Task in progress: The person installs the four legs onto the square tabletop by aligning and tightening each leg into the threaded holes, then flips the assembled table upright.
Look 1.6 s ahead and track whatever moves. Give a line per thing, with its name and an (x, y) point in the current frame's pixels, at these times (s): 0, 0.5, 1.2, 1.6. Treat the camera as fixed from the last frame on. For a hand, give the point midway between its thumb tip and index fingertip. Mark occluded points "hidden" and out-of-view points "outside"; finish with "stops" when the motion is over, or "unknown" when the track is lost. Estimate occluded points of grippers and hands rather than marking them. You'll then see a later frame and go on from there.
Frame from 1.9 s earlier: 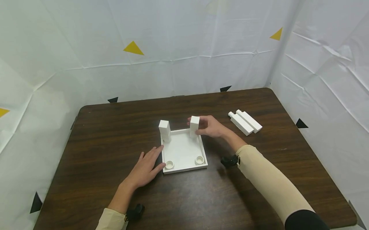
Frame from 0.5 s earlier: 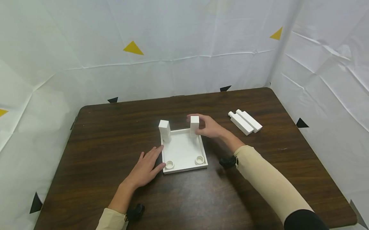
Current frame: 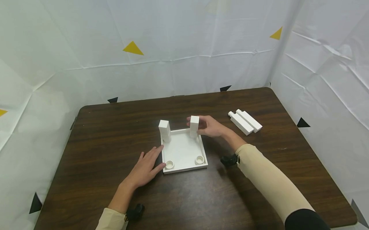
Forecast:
right hand: (193, 126) (192, 126) (193, 126) (211, 121)

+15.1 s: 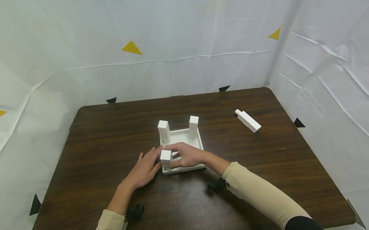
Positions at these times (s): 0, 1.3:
right hand: (167, 158) (179, 150)

